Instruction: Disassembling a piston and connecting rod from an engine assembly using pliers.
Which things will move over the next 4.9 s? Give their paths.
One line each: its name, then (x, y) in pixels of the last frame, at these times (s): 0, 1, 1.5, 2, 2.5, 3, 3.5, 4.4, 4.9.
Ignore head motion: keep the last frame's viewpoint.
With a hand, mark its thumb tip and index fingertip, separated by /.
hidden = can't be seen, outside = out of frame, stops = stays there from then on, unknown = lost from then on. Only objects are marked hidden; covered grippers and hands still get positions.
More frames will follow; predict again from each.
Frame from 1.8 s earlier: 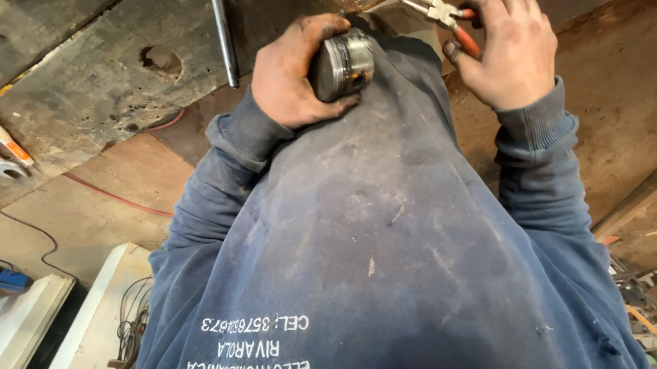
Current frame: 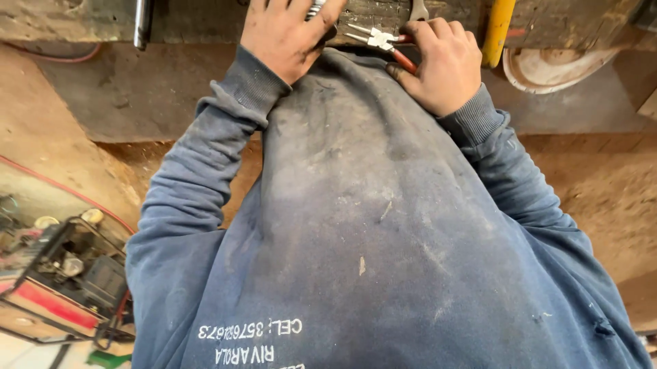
red-handled circlip pliers: (381, 40) (399, 28) (383, 38) (374, 38) (361, 57) (362, 53) (362, 53) (362, 58) (358, 51)
left hand: (318, 38)/outside (213, 11)/outside unknown
right hand: (395, 68)/(410, 33) (402, 63)/(419, 30) (394, 67)/(406, 35) (381, 72)/(393, 34) (374, 79)/(385, 36) (376, 78)/(388, 39) (376, 77)/(387, 38) (378, 83)/(381, 42) (383, 72)/(390, 32)

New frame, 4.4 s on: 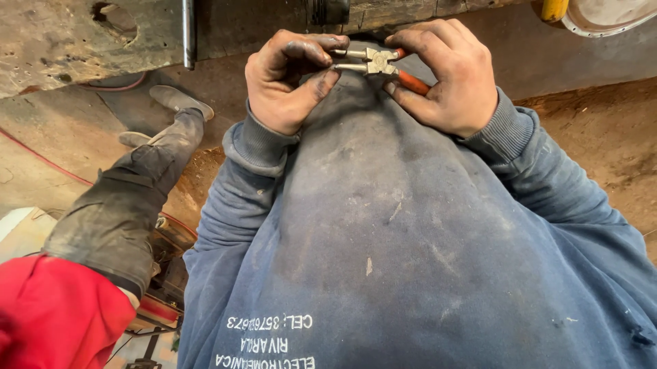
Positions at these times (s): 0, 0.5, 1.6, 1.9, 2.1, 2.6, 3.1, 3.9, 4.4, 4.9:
red-handled circlip pliers: (379, 62) (375, 56) (369, 57) (378, 55) (373, 57) (375, 56) (377, 58) (386, 72) (396, 71) (401, 72)
small metal circlip: (331, 57) hidden hidden (318, 42) (319, 46) (324, 50) (328, 49) (338, 63) hidden hidden
left hand: (333, 73)/(321, 58) (348, 71)/(335, 27) (306, 53)/(297, 25) (316, 47)/(303, 36) (321, 52)/(306, 45) (327, 58)/(309, 52) (330, 60)/(313, 58) (330, 69)/(325, 73) (335, 80)/(333, 82) (334, 88)/(335, 86)
right hand: (399, 85)/(398, 44) (403, 74)/(406, 34) (407, 74)/(399, 32) (401, 75)/(406, 35) (393, 78)/(399, 34) (394, 76)/(394, 43) (396, 77)/(392, 46) (393, 91)/(392, 59) (395, 89)/(394, 56) (402, 85)/(403, 57)

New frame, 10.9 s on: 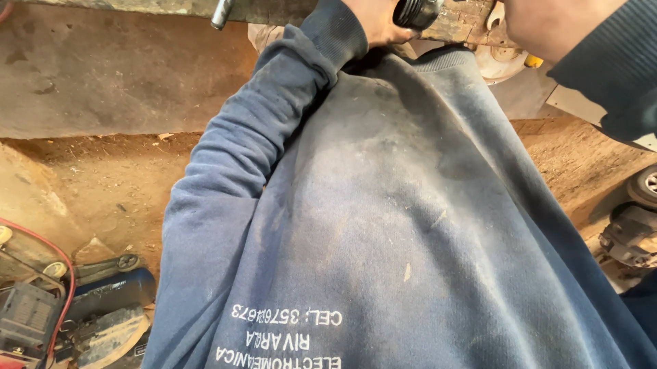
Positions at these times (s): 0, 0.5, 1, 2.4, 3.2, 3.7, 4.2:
red-handled circlip pliers: hidden hidden (463, 0) outside (448, 6) hidden hidden
left hand: (415, 34)/(405, 6) (417, 33)/(404, 3) (414, 36)/outside (405, 43)/outside (403, 44)/outside (407, 42)/(400, 12) unknown

